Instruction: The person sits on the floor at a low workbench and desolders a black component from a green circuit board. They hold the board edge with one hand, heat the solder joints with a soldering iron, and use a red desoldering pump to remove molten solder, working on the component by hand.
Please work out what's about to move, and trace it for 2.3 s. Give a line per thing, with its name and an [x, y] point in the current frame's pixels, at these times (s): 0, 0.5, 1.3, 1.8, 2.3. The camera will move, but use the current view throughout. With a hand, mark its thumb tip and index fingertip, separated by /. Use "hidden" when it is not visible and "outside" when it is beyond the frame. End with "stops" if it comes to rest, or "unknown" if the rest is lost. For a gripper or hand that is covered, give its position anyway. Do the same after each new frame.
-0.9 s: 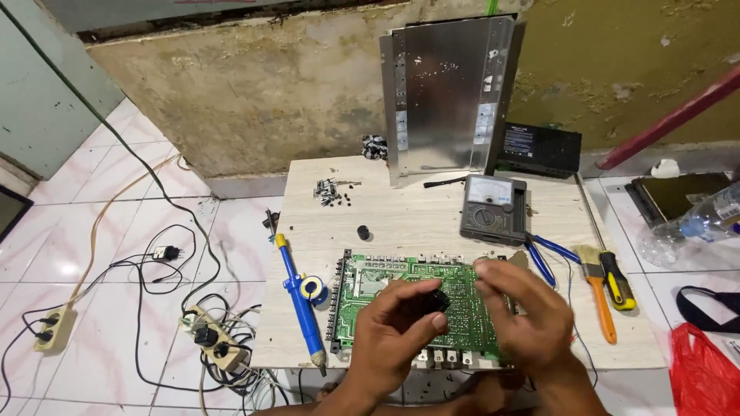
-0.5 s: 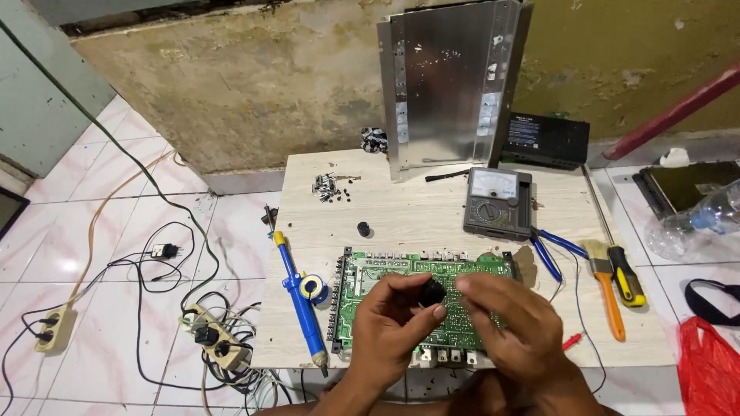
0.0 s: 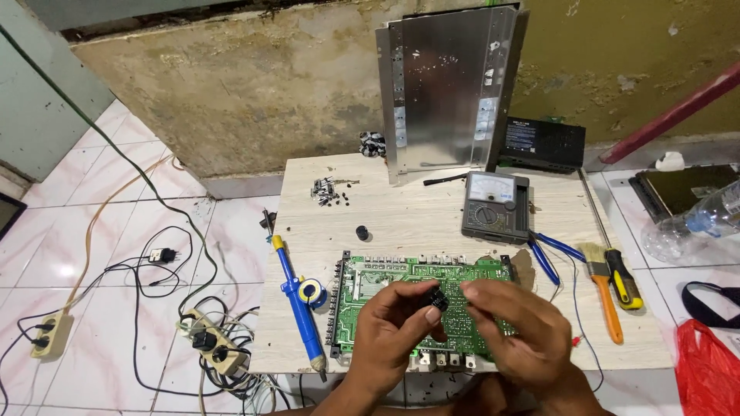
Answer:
black cylindrical capacitor: [437, 300] [437, 307] [438, 306] [431, 300] [396, 363]
small red tool: [575, 342] [575, 342] [575, 342] [540, 280] hidden
left hand: [435, 316]/[436, 288] [433, 314]/[439, 296] [436, 322]/[434, 292] [423, 308]/[436, 279] [385, 383]/[379, 340]
right hand: [469, 314]/[471, 295] [490, 295]/[495, 276] [462, 324]/[464, 301] [525, 282]/[534, 260] unknown

